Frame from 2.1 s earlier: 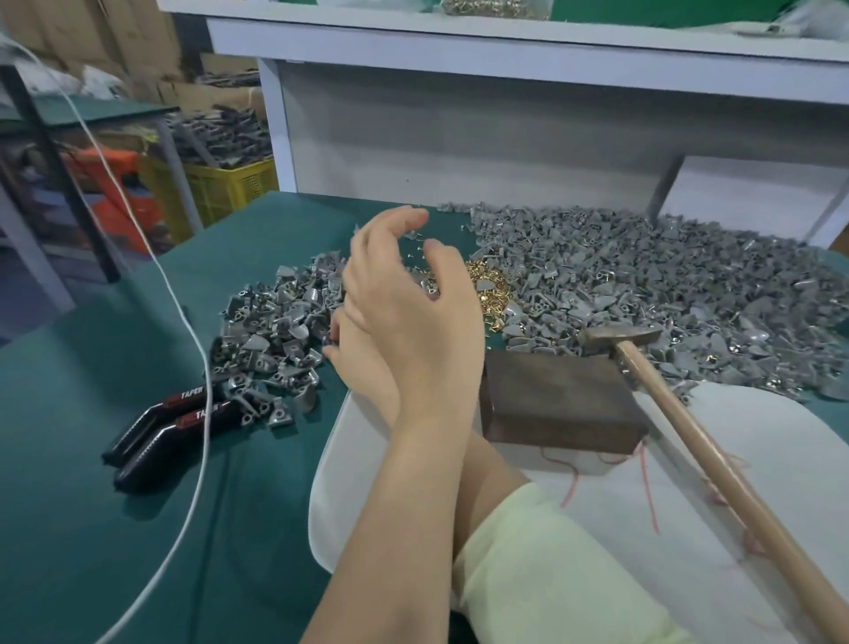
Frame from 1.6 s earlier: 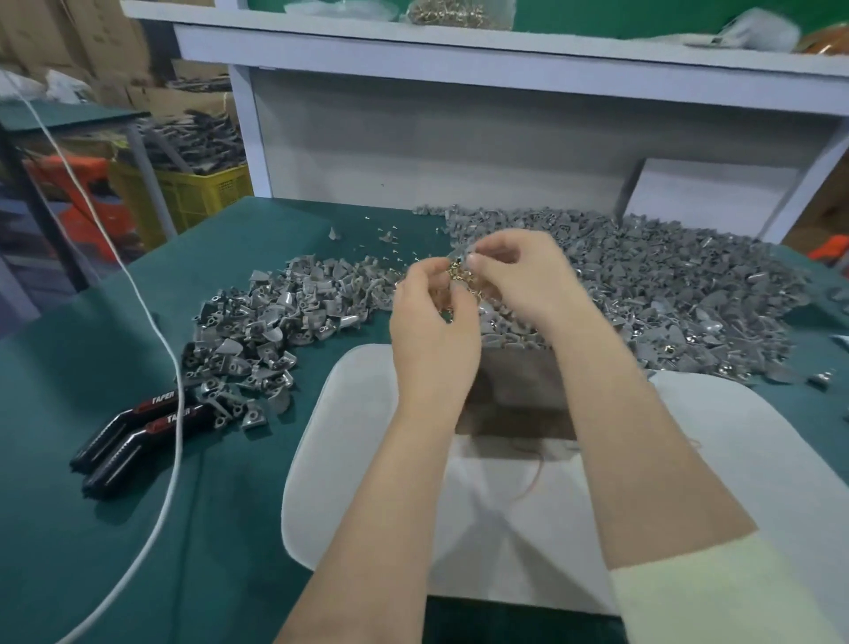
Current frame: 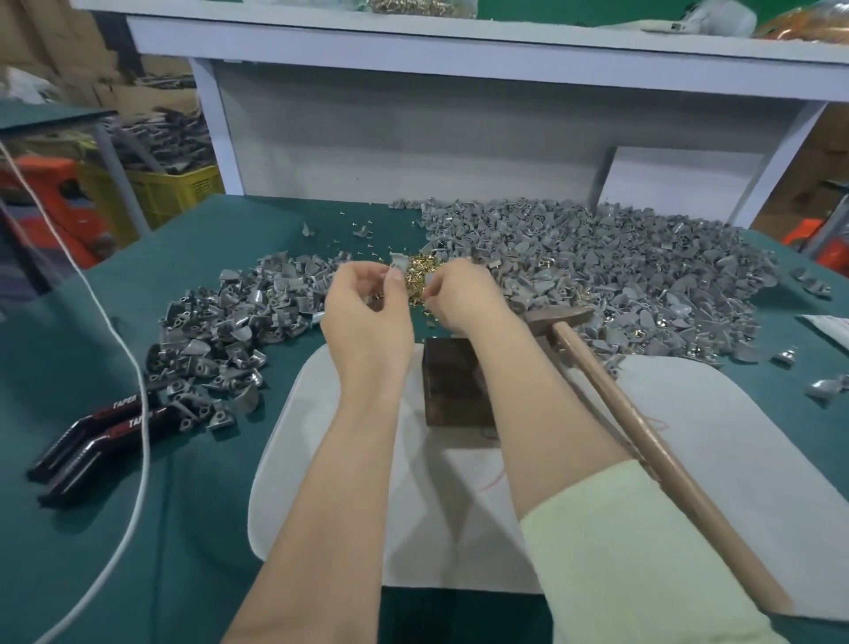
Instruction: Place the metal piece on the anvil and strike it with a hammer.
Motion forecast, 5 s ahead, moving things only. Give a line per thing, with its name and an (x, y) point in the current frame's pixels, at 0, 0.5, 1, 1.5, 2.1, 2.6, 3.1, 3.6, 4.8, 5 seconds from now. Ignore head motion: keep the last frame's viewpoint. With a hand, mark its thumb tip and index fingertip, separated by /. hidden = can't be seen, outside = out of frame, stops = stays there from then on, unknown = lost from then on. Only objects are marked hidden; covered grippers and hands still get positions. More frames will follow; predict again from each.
small grey metal piece: (399, 263) (401, 259) (389, 260) (503, 348) (502, 353) (498, 357) (495, 353) stops
tiny brass pin: hidden hidden hidden (517, 298) (500, 338) hidden hidden hidden hidden hidden
left hand: (395, 262)/(392, 268) (394, 264)/(394, 269) (383, 269)/(383, 273) (496, 340)/(494, 344) (491, 354)/(494, 352) stops
right hand: (435, 299)/(428, 294) (424, 313)/(427, 301) (424, 313)/(429, 316) (520, 305)/(518, 301) (506, 338)/(498, 339) (495, 350)/(502, 354) (496, 344)/(499, 351) (505, 344)/(499, 348) (502, 344)/(500, 347) (512, 348)/(497, 346)

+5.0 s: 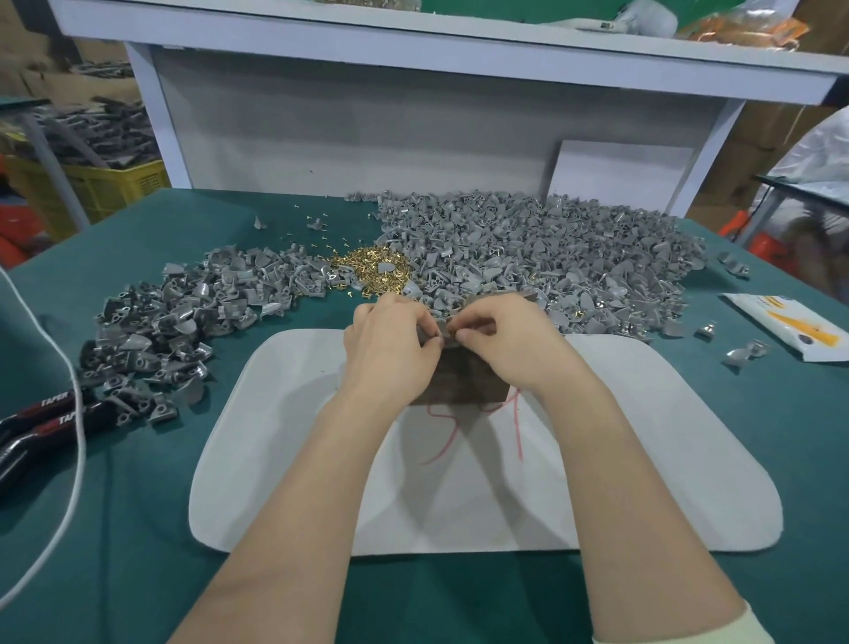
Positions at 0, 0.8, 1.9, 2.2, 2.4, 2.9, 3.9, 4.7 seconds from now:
hammer with wooden handle: (526, 298) (526, 298) (516, 278) (499, 276) (488, 290) (482, 299) (474, 308) (456, 279)
small grey metal piece: (447, 332) (443, 334) (424, 326) (421, 327) (421, 327) (421, 327) (420, 330) (442, 331)
left hand: (437, 330)/(439, 332) (434, 333)/(439, 333) (413, 325)/(412, 328) (414, 327)/(412, 332) (415, 328)/(411, 332) (415, 327)/(412, 331) (416, 328)/(413, 335) (440, 340)/(439, 344)
right hand: (458, 330)/(444, 329) (450, 323)/(447, 323) (520, 311)/(523, 296) (512, 297)/(493, 254) (504, 309)/(483, 266) (499, 314)/(475, 275) (490, 322)/(464, 286) (443, 322)/(445, 323)

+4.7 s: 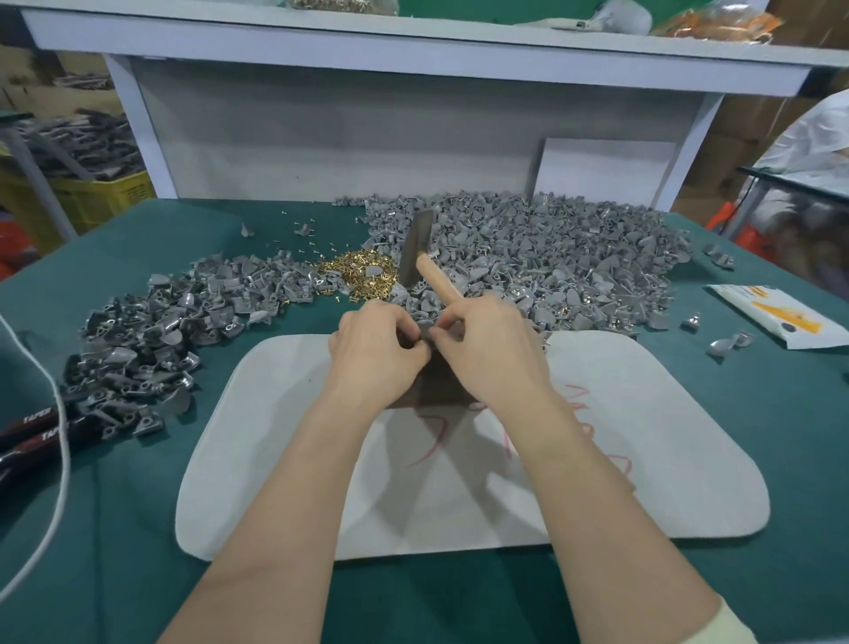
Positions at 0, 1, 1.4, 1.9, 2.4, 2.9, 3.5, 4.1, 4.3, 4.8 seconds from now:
hammer with wooden handle: (439, 280) (437, 283) (449, 277) (443, 281) (440, 279) (469, 278) (450, 276) (433, 288) stops
left hand: (426, 341)/(424, 345) (433, 339)/(423, 342) (426, 342)/(424, 347) (429, 339)/(424, 341) (429, 337)/(425, 338) (408, 330)/(406, 332) (426, 339)/(424, 340) (436, 340)/(427, 339) (436, 340)/(427, 338) (427, 338)/(424, 342)
right hand: (429, 323)/(430, 324) (436, 322)/(435, 327) (435, 323)/(432, 324) (438, 319)/(428, 305) (439, 320)/(436, 323) (480, 301)/(470, 250) (468, 316)/(438, 308) (443, 322)/(433, 328) (443, 323)/(434, 329) (451, 319)/(431, 321)

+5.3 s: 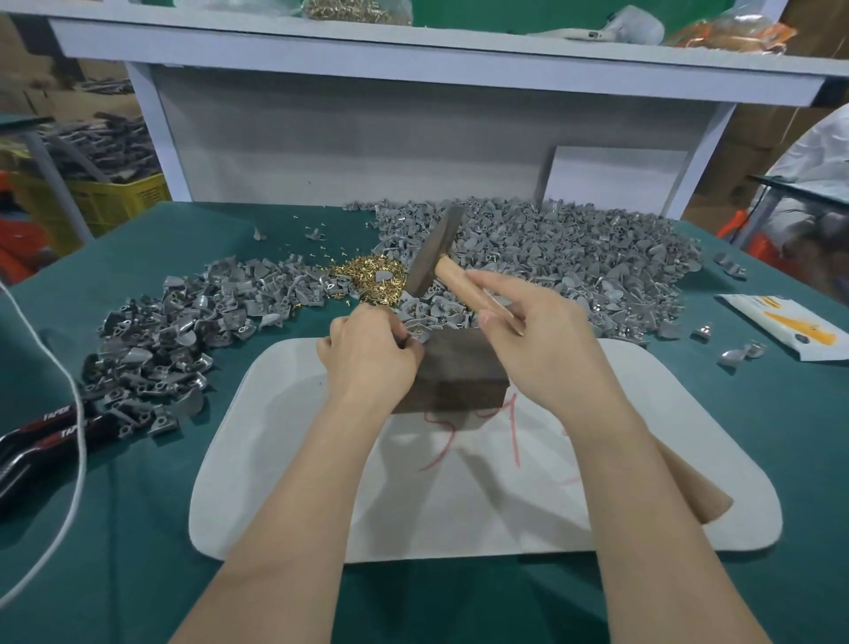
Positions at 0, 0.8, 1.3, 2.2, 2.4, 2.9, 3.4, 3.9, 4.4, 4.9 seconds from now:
hammer with wooden handle: (470, 291) (480, 288) (474, 281) (452, 288) (445, 291) (446, 287) (440, 287) stops
small grey metal piece: (419, 333) (414, 332) (412, 332) (441, 339) (440, 338) (444, 340) stops
left hand: (410, 334)/(407, 336) (403, 332)/(401, 338) (401, 333)/(403, 340) (438, 346)/(435, 347) (439, 344)/(434, 347) (445, 343)/(433, 346) (445, 342)/(432, 343) (443, 341)/(437, 341) (445, 342)/(446, 343) (446, 338)/(445, 341)
right hand: (487, 309)/(466, 268) (496, 309)/(476, 269) (496, 302)/(476, 253) (446, 331)/(445, 329) (442, 326)/(441, 325) (453, 329)/(449, 331) (453, 329)/(450, 327) (453, 329)/(449, 327) (457, 337)/(439, 318) (455, 334)/(449, 334)

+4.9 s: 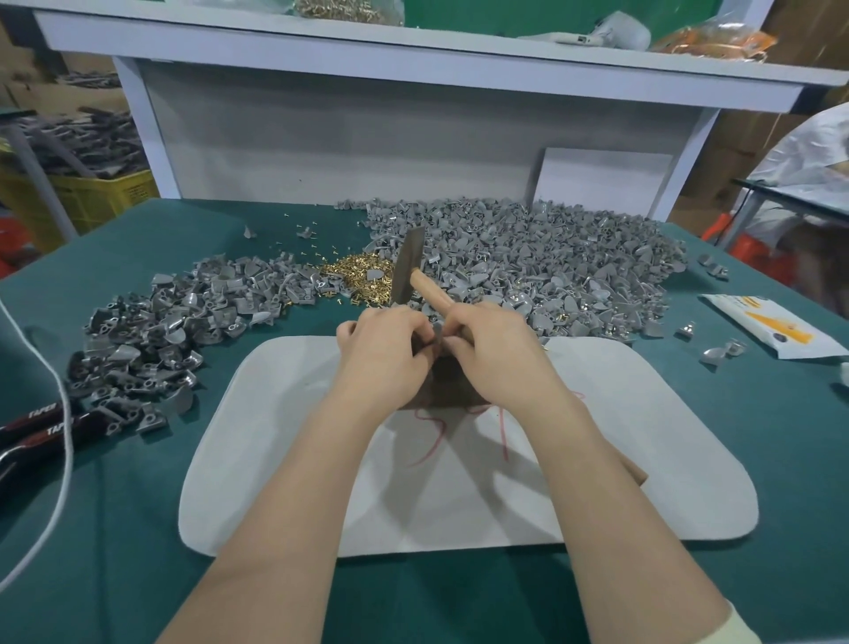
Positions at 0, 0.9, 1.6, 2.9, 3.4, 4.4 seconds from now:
hammer with wooden handle: (430, 289) (462, 283) (451, 285) (456, 301) (440, 290) (441, 292)
small grey metal piece: (438, 337) (442, 342) (439, 338) (407, 332) (437, 338) (437, 340)
left hand: (437, 336)/(435, 339) (437, 336)/(434, 343) (436, 336)/(434, 342) (396, 327)/(394, 334) (434, 340)/(432, 342) (432, 337)/(432, 342)
right hand: (446, 332)/(440, 332) (448, 331)/(445, 335) (443, 331)/(440, 332) (471, 321)/(439, 269) (440, 327)/(435, 328) (444, 326)/(430, 324)

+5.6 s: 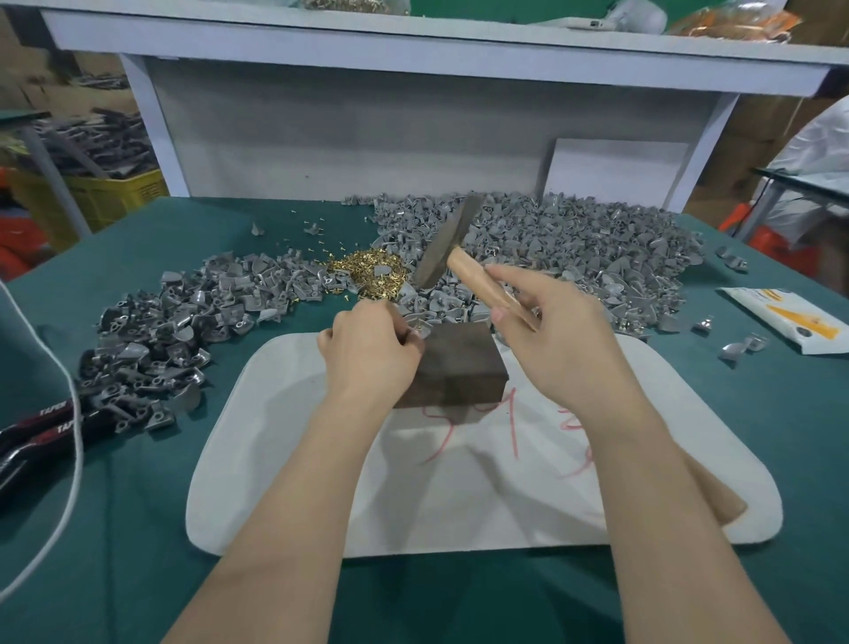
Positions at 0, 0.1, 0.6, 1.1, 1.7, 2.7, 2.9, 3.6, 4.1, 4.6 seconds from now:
hammer with wooden handle: (483, 283) (481, 287) (488, 276) (474, 306) (475, 285) (490, 285) (503, 319) (506, 346) (509, 369) (509, 369)
small grey metal piece: (419, 328) (420, 329) (419, 329) (416, 333) (419, 330) (419, 330) (420, 333) (431, 276) hidden hidden
left hand: (411, 327)/(407, 336) (410, 325)/(405, 338) (409, 325)/(405, 337) (409, 328)/(407, 339) (408, 325)/(405, 339) (408, 329)/(410, 338) (409, 327)/(409, 343) (397, 292)/(389, 275) (304, 242)/(291, 213) (318, 255)/(308, 219)
right hand: (498, 304)/(482, 263) (499, 310)/(479, 270) (512, 305)/(494, 259) (503, 321)/(476, 280) (501, 313)/(476, 263) (507, 306)/(492, 266) (501, 318)/(505, 318) (444, 268)/(439, 261) unknown

